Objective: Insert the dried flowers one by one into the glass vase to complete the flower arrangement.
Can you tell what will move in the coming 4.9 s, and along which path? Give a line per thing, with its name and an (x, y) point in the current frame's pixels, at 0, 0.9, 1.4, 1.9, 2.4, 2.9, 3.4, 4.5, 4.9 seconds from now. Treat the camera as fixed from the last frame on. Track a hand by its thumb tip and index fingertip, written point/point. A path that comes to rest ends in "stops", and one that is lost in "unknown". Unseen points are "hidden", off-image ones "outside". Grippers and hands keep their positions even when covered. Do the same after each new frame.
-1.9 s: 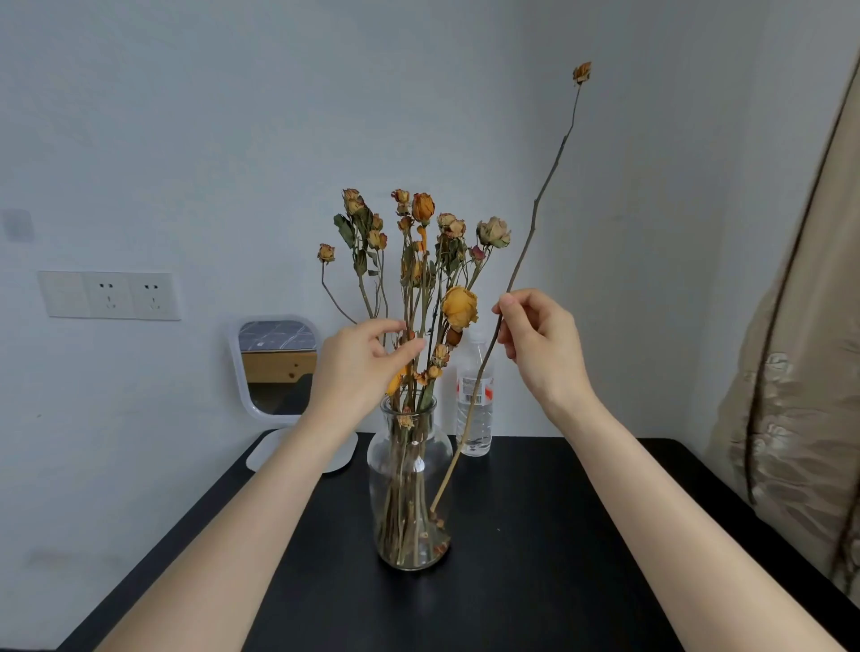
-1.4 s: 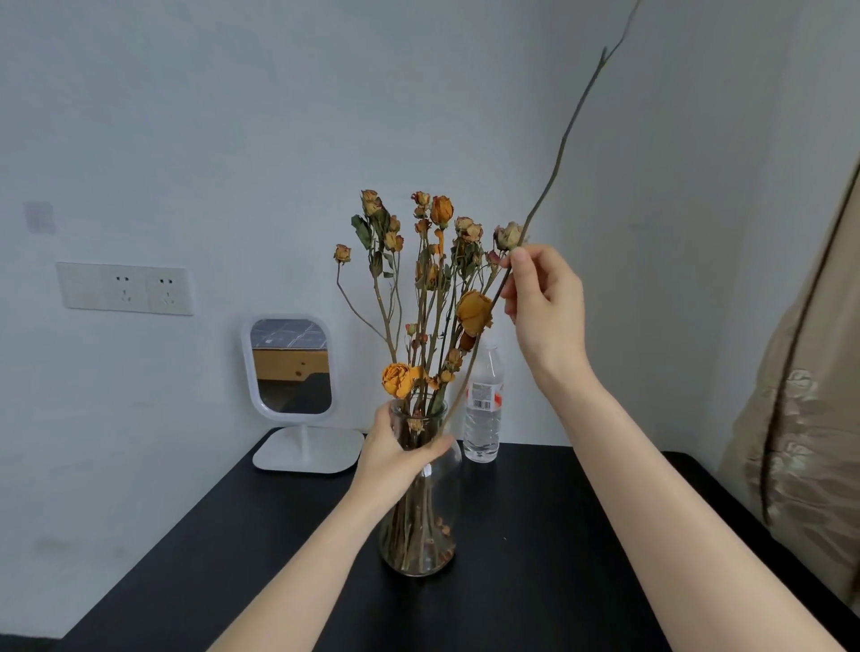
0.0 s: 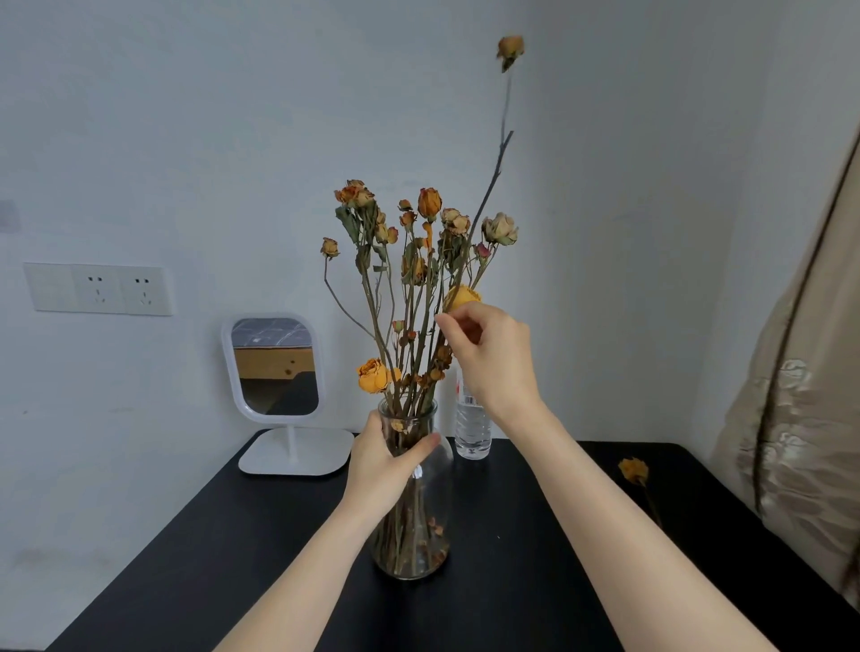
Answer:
small dried rosebud on a long crooked stem: (465, 255) (433, 307) (423, 326) (417, 332) (414, 331) (408, 336) (400, 341) stops
left hand: (441, 432)/(407, 404) (441, 432)/(411, 407) (441, 432)/(410, 404) (443, 434)/(416, 405) (445, 435)/(420, 398) (446, 433)/(411, 401) (437, 432)/(419, 409) (442, 433)/(428, 407) (448, 435)/(415, 409)
right hand: (443, 307)/(439, 319) (414, 345)/(419, 357) (413, 332)/(414, 334) (417, 345)/(412, 348) (411, 343)/(411, 350) (406, 350)/(407, 345) (454, 371)/(458, 366) (417, 389)/(432, 396) (415, 390)/(428, 397)

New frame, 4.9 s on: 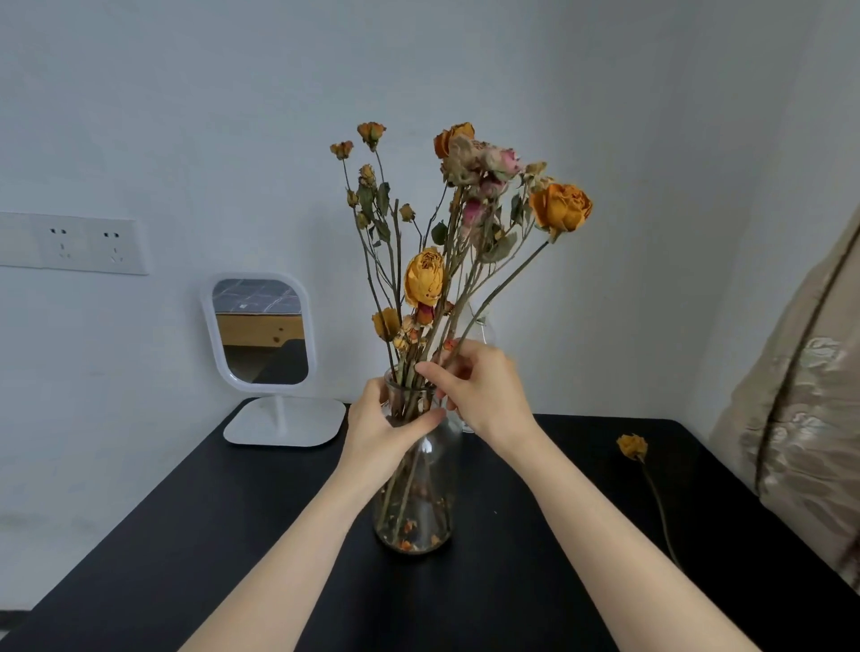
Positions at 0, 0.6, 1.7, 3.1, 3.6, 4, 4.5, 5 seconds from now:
dried yellow rose on a long stem: (666, 532) (666, 532) (691, 617) (549, 312) (602, 228) (634, 181) (503, 235) (441, 292)
left hand: (450, 409)/(414, 381) (430, 420)/(388, 388) (573, 553)/(582, 539) (456, 395)/(394, 376) (443, 398)/(414, 374) (430, 400)/(406, 371) (426, 398)/(409, 367) (444, 393)/(403, 367)
right hand: (416, 361)/(430, 368) (440, 377)/(450, 367) (674, 567)/(687, 571) (550, 290)/(554, 299) (593, 239)/(592, 249) (603, 204)/(602, 213) (480, 265)/(481, 274) (430, 323)/(430, 328)

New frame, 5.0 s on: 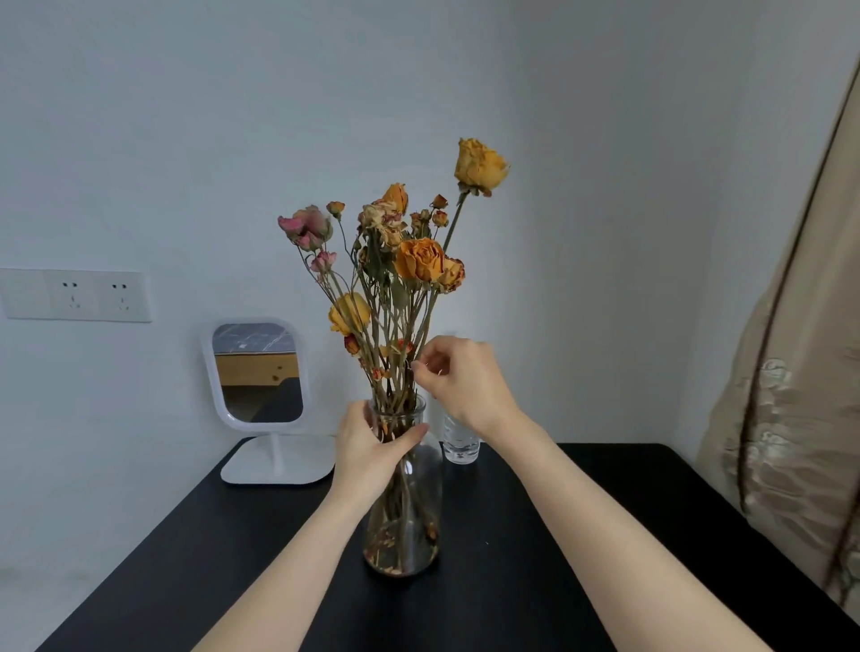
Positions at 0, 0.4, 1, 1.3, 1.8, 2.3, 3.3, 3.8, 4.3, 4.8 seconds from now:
dried yellow rose on a long stem: (425, 329) (416, 367) (419, 361) (415, 357) (415, 360) (396, 316) stops
glass vase with dried flowers: (402, 496) (400, 500) (400, 501) (399, 499) (400, 498) (400, 496) (390, 434) (390, 421) (394, 414) (394, 413)
left hand: (429, 425)/(391, 402) (417, 428)/(398, 403) (422, 426)/(389, 399) (413, 424)/(397, 398) (414, 424)/(398, 395) (423, 498)/(362, 430) (402, 447)/(363, 409) (403, 435)/(364, 398) (408, 427)/(368, 393) (408, 426)/(367, 394)
right hand: (412, 359)/(413, 364) (401, 387)/(400, 389) (392, 366)/(410, 379) (397, 359)/(404, 373) (402, 373)/(404, 372) (402, 467)/(426, 423) (379, 419)/(416, 383) (382, 406)/(418, 375) stops

